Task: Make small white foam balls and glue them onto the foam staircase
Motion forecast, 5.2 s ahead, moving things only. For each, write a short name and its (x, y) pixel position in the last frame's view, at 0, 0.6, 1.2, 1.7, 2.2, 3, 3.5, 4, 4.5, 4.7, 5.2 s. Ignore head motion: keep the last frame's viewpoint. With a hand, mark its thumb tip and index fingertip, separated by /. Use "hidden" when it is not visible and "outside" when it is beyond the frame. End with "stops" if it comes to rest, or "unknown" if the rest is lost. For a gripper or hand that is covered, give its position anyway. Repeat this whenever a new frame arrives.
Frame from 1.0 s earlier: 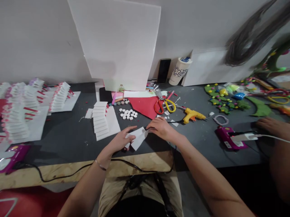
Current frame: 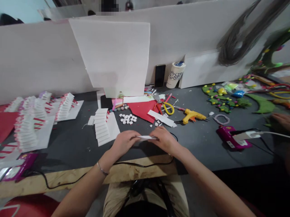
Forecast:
left hand: (140, 138)/(142, 140) (134, 143)/(136, 144) (134, 140)/(133, 142) (134, 142)/(134, 143) (134, 140)/(132, 144) (135, 140)/(135, 140) (136, 141)/(137, 141) (135, 140)/(138, 140) (132, 140)/(139, 143) stops
right hand: (147, 140)/(146, 139) (159, 142)/(156, 142) (164, 133)/(162, 130) (157, 145)/(153, 135) (159, 138)/(161, 141) (160, 139)/(159, 137) (161, 139)/(159, 138) (160, 139)/(158, 142) stops

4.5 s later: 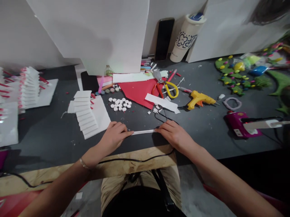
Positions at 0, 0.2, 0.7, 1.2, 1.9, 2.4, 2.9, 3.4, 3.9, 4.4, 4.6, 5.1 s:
left hand: (124, 132)/(133, 134) (125, 133)/(132, 134) (124, 132)/(133, 133) (124, 134)/(133, 135) (130, 132)/(127, 137) (130, 132)/(129, 132) (131, 132)/(133, 131) (131, 132)/(140, 131) (129, 132)/(143, 134) (131, 131)/(141, 134) (130, 132)/(141, 134) (130, 131)/(139, 128)
right hand: (160, 132)/(154, 132) (160, 132)/(155, 132) (160, 130)/(156, 132) (163, 133)/(154, 132) (156, 131)/(158, 134) (157, 128)/(157, 130) (158, 130)/(155, 130) (158, 129)/(152, 130) (158, 132)/(148, 132) (159, 131)/(148, 131) (160, 132)/(149, 131) (159, 131)/(148, 128)

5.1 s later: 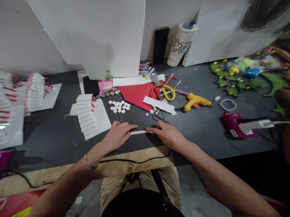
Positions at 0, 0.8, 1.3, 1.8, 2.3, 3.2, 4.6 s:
white strip, folded narrow: (140, 132) (143, 132) (142, 140) (146, 139) (147, 140) (137, 137) (138, 137)
left hand: (129, 132)/(138, 129) (130, 133)/(132, 135) (132, 137)/(136, 140) (142, 141)/(139, 151) (140, 142)/(139, 152) (130, 138)/(130, 140) (128, 138)/(136, 138)
right hand: (157, 132)/(147, 129) (156, 131)/(152, 132) (157, 140)/(154, 140) (152, 137)/(149, 134) (144, 142)/(144, 140) (143, 135)/(143, 136) (148, 138)/(142, 138)

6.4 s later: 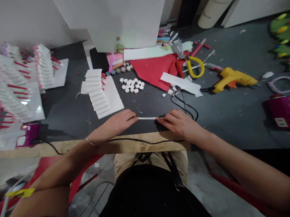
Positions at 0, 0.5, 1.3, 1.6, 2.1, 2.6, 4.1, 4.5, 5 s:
white strip, folded narrow: (147, 118) (149, 118) (149, 118) (157, 107) (163, 74) (171, 71) (177, 71) (177, 83) (194, 81)
left hand: (133, 121)/(139, 120) (139, 118)/(139, 118) (137, 118)/(137, 120) (148, 112)/(147, 114) (159, 92)/(156, 93) (159, 93)/(155, 98) (158, 96)/(156, 95) (155, 96)/(154, 95) (159, 92)/(157, 89)
right hand: (165, 124)/(156, 120) (168, 128)/(158, 122) (160, 118)/(160, 119) (170, 101)/(168, 102) (155, 89)/(157, 91) (158, 88)/(158, 92) (163, 88)/(164, 93) (160, 92)/(159, 92) (172, 82)/(167, 87)

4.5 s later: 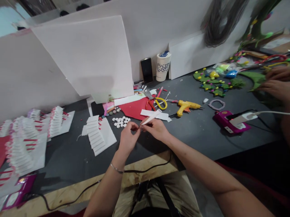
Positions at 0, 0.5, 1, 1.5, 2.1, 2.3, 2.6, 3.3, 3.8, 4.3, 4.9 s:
white strip, folded narrow: (150, 118) (158, 116) (157, 121) (158, 130) (157, 128) (159, 125) (158, 124) (155, 122) (156, 122) (156, 121) (148, 121)
right hand: (140, 126)/(141, 126) (142, 121)/(144, 122) (141, 125)/(142, 125) (141, 130)/(141, 129) (141, 129)/(141, 128) (140, 128)/(142, 128) (140, 128)/(142, 127) (141, 128)/(141, 127) (140, 128)/(140, 127) (141, 126)/(140, 126) (151, 122)/(150, 111)

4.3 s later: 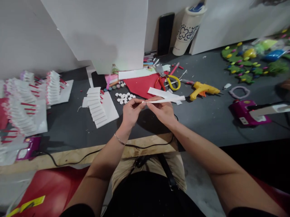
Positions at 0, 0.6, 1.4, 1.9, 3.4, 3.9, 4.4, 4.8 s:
white strip, folded narrow: (165, 100) (155, 98) (146, 109) (147, 103) (149, 99) (149, 103) (150, 99) (149, 100)
left hand: (146, 102)/(144, 103) (145, 103)/(142, 105) (150, 109)/(143, 112) (147, 105)/(149, 103) (152, 98)/(147, 99) (153, 102)/(146, 104) (149, 100)/(152, 96) (148, 101)/(150, 99)
right hand: (147, 103)/(145, 103) (161, 99)/(163, 85) (146, 108)/(146, 110) (148, 104)/(147, 106) (154, 99)/(150, 100) (151, 103)/(149, 104) (150, 100)/(149, 100) (148, 100)/(150, 100)

